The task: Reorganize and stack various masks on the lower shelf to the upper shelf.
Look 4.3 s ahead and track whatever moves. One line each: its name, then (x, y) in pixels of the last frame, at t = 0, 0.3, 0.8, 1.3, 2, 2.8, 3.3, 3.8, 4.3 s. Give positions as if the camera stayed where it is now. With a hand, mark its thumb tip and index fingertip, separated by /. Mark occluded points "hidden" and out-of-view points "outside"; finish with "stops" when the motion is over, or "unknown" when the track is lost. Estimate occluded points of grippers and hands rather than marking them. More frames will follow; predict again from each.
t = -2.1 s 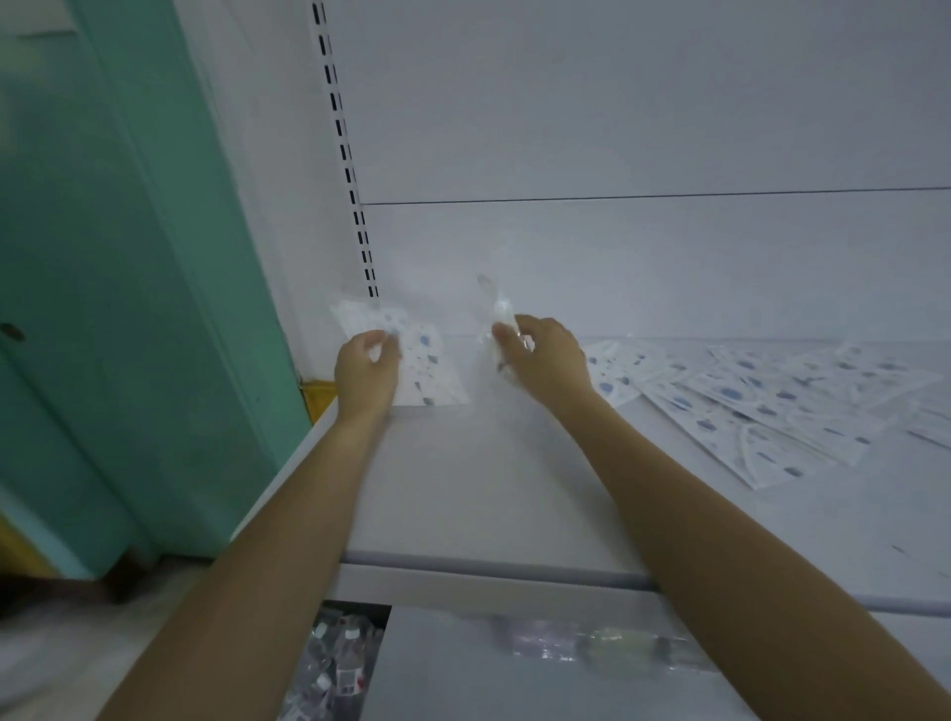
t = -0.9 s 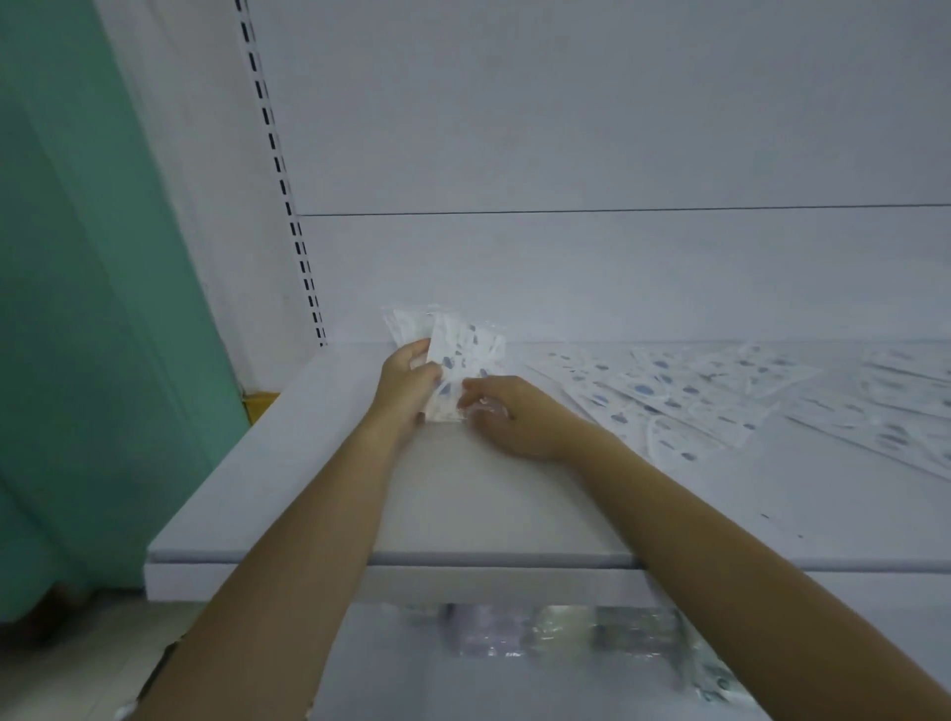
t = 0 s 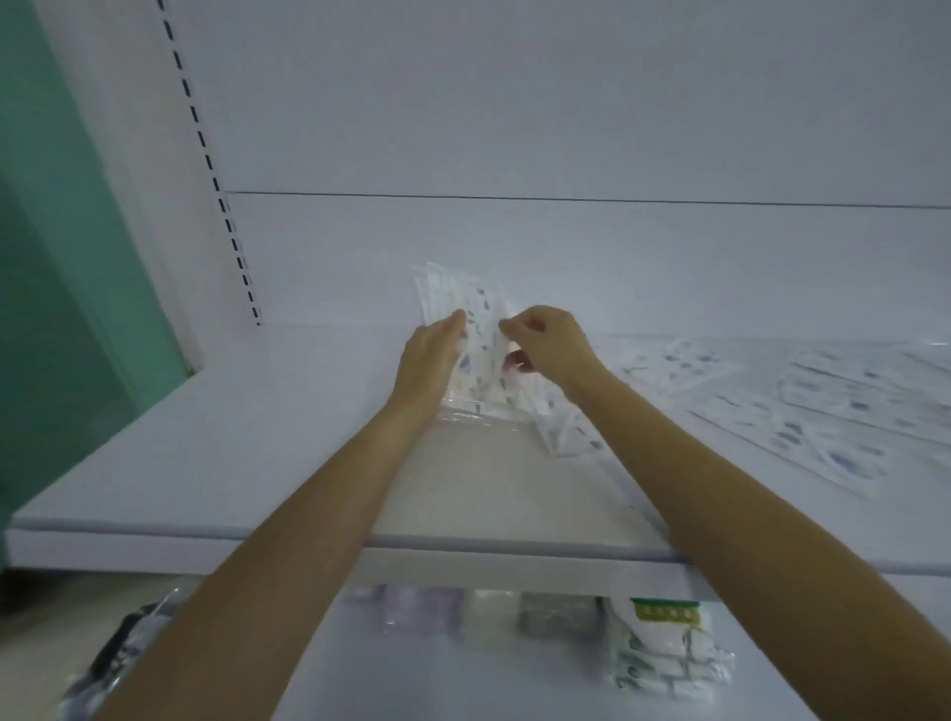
stack of blue printed masks: (473, 345) (462, 351) (431, 344) (460, 348) (384, 331) outside (318, 564) (358, 531) (336, 542)
left hand: (462, 323)/(474, 339) (441, 362)/(432, 324) (406, 347)/(411, 315) (440, 359)/(428, 319) (397, 357)/(386, 341) outside/(195, 682) (299, 586)/(288, 543) (338, 539)/(342, 521) (293, 579)/(297, 550)
right hand: (503, 325)/(503, 341) (506, 329)/(500, 331) (547, 355)/(552, 381) (525, 342)/(524, 325) (409, 390)/(411, 386) outside (325, 594)/(357, 543) (356, 556)/(378, 519) (347, 597)/(360, 552)

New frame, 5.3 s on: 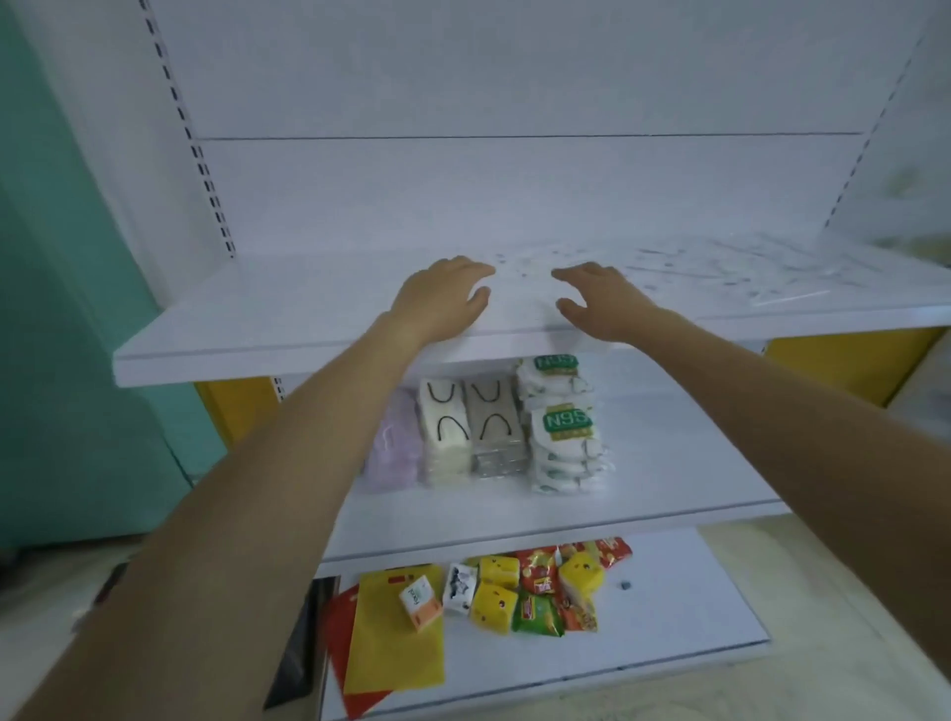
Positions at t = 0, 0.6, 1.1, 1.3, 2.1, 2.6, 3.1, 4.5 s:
stack of blue printed masks: hidden (572, 232) (572, 232) (562, 223) (511, 191) (530, 181) (563, 202) (609, 202)
left hand: (486, 283)/(492, 258) (525, 253)/(522, 244) (499, 239)/(490, 235) (502, 233)/(496, 229) (458, 245)/(460, 222) (484, 208)/(489, 216) (491, 238)/(506, 223) (538, 242)/(541, 220)
right hand: (559, 298)/(554, 268) (616, 282)/(610, 294) (549, 253)/(568, 249) (546, 256)/(555, 262) (528, 271)/(525, 260) (551, 224)/(546, 217) (589, 262)/(568, 266) (669, 264)/(682, 261)

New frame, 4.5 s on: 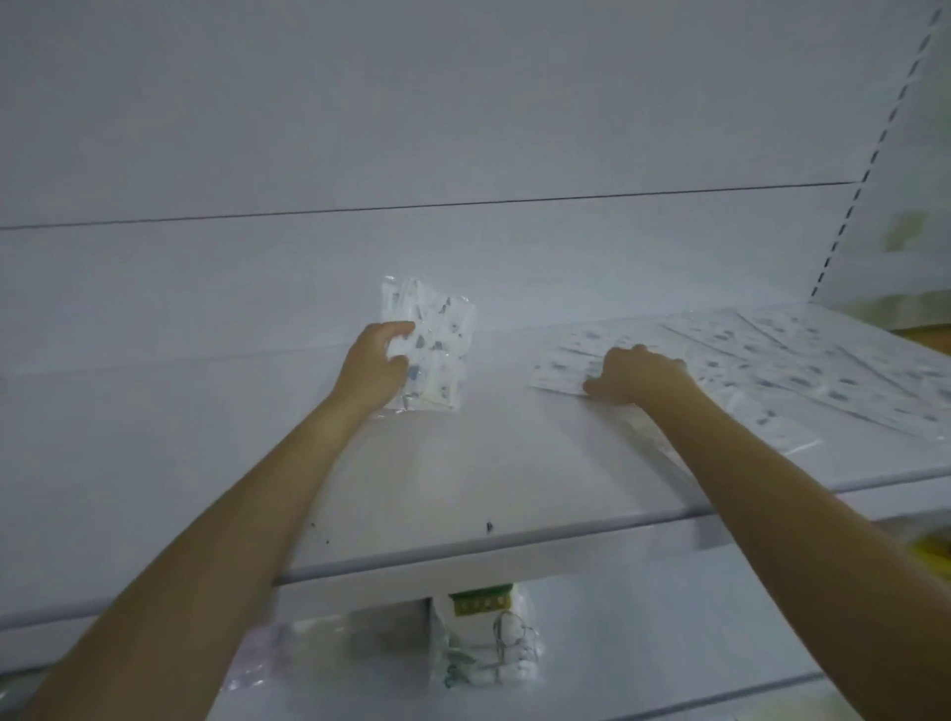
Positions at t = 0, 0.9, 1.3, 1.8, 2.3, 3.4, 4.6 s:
stack of blue printed masks: (428, 345) (482, 330) (516, 335) (487, 336) (502, 330) (494, 337) (569, 312)
left hand: (396, 358)/(406, 323) (452, 329)/(437, 316) (462, 363)/(458, 313) (441, 366)/(448, 330) (463, 355)/(466, 319) (478, 349)/(453, 314) (539, 336)/(528, 297)
right hand: (589, 383)/(613, 370) (540, 332)/(572, 353) (592, 356)/(602, 343) (578, 381)/(557, 350) (617, 315)/(615, 298) (572, 325)/(567, 334) (661, 401)/(642, 362)

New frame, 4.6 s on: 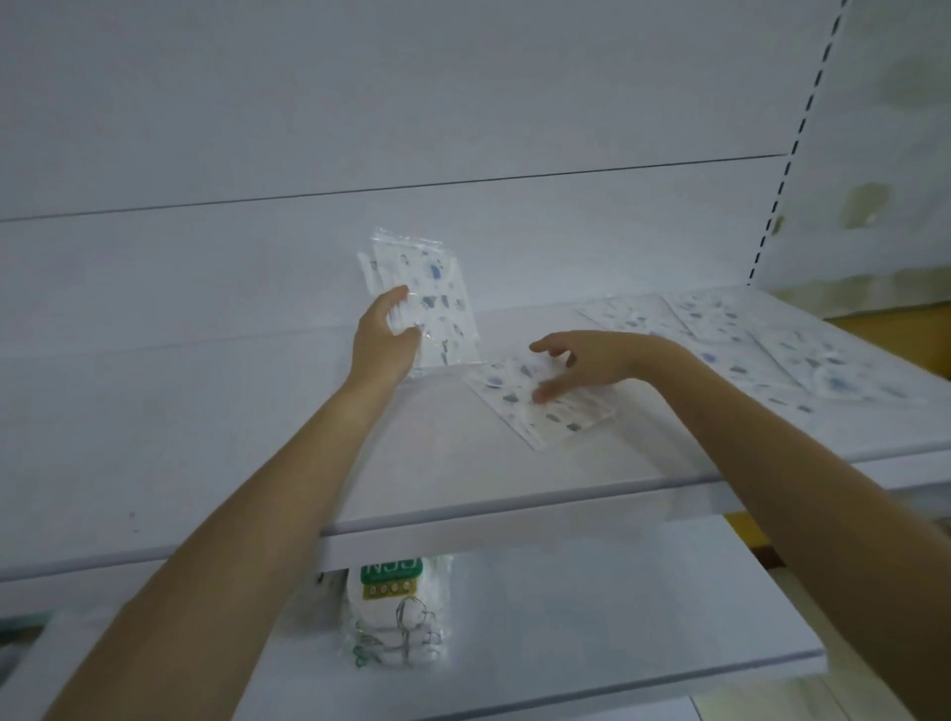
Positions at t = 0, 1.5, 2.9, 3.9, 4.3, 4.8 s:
stack of blue printed masks: (423, 302) (495, 286) outside (90, 579) stops
left hand: (412, 326)/(405, 286) (483, 328)/(445, 253) outside outside/(1, 597) outside (64, 707)/(140, 598)
right hand: (527, 392)/(528, 352) (507, 316)/(527, 266) outside/(53, 657) (87, 607)/(121, 556) outside (252, 633)/(272, 530)

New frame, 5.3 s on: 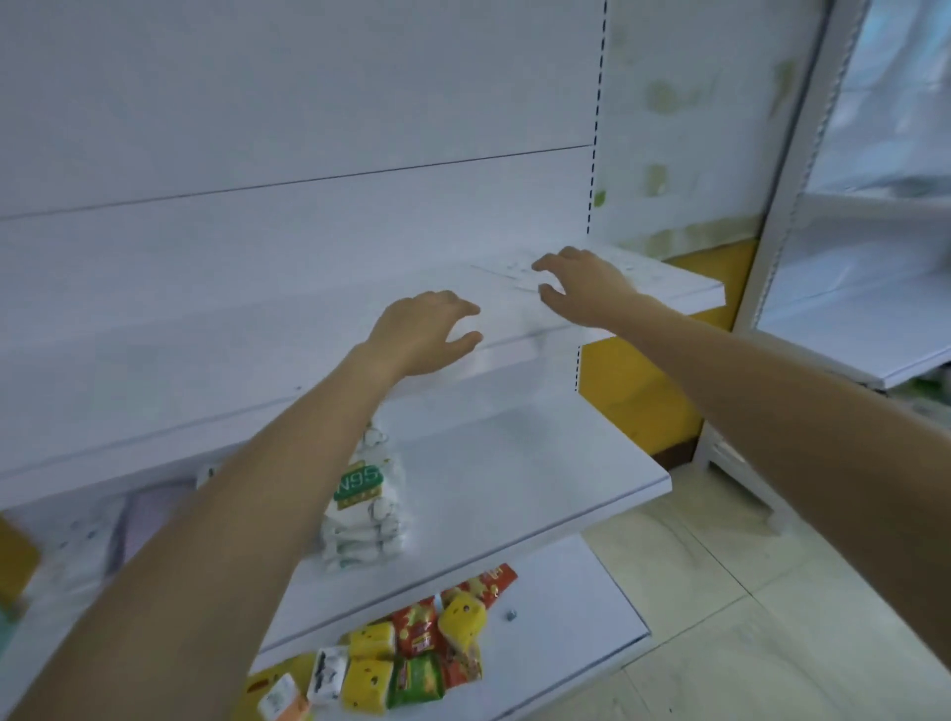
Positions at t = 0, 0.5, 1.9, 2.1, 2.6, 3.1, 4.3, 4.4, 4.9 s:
stack of blue printed masks: (528, 272) (569, 274) (495, 283) (497, 282) (501, 281) (512, 281) (513, 231) stops
left hand: (478, 329)/(477, 300) (556, 280)/(548, 281) (496, 260)/(472, 258) (501, 272)/(461, 257) (504, 270)/(475, 259) (516, 269)/(481, 249) (509, 234)/(469, 201) (510, 236)/(467, 197) (511, 247)/(486, 197)
right hand: (542, 282)/(535, 260) (595, 276)/(602, 278) (509, 259)/(506, 245) (520, 244)/(524, 235) (527, 270)/(515, 263) (525, 254)/(525, 248) (530, 228)/(529, 191) (528, 231)/(542, 180) (543, 243)/(534, 199)

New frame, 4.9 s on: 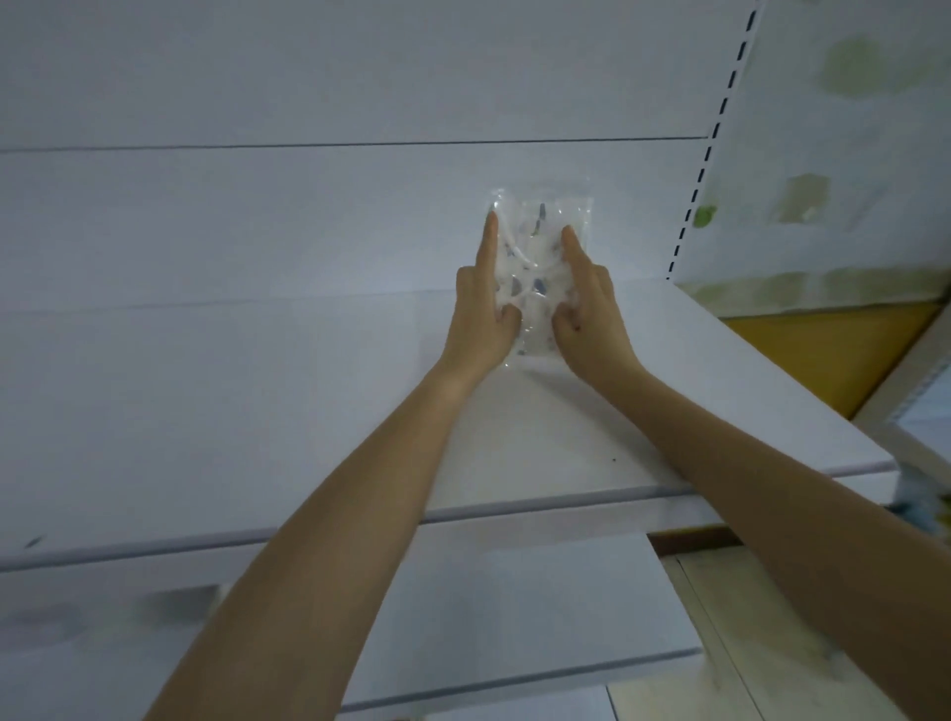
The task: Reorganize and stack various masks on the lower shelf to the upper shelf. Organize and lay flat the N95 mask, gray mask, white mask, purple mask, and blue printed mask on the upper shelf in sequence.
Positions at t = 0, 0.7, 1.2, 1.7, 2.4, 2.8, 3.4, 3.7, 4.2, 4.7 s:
stack of blue printed masks: (538, 275) outside outside outside outside outside stops
left hand: (515, 306)/(487, 218) outside outside outside outside outside (98, 668)/(120, 615) (194, 674)/(187, 618) (256, 627)/(239, 584) (267, 637)/(251, 595)
right hand: (570, 310)/(568, 233) outside outside outside outside outside (171, 640)/(195, 576) (266, 629)/(290, 570) (270, 610)/(285, 559) (296, 609)/(295, 571)

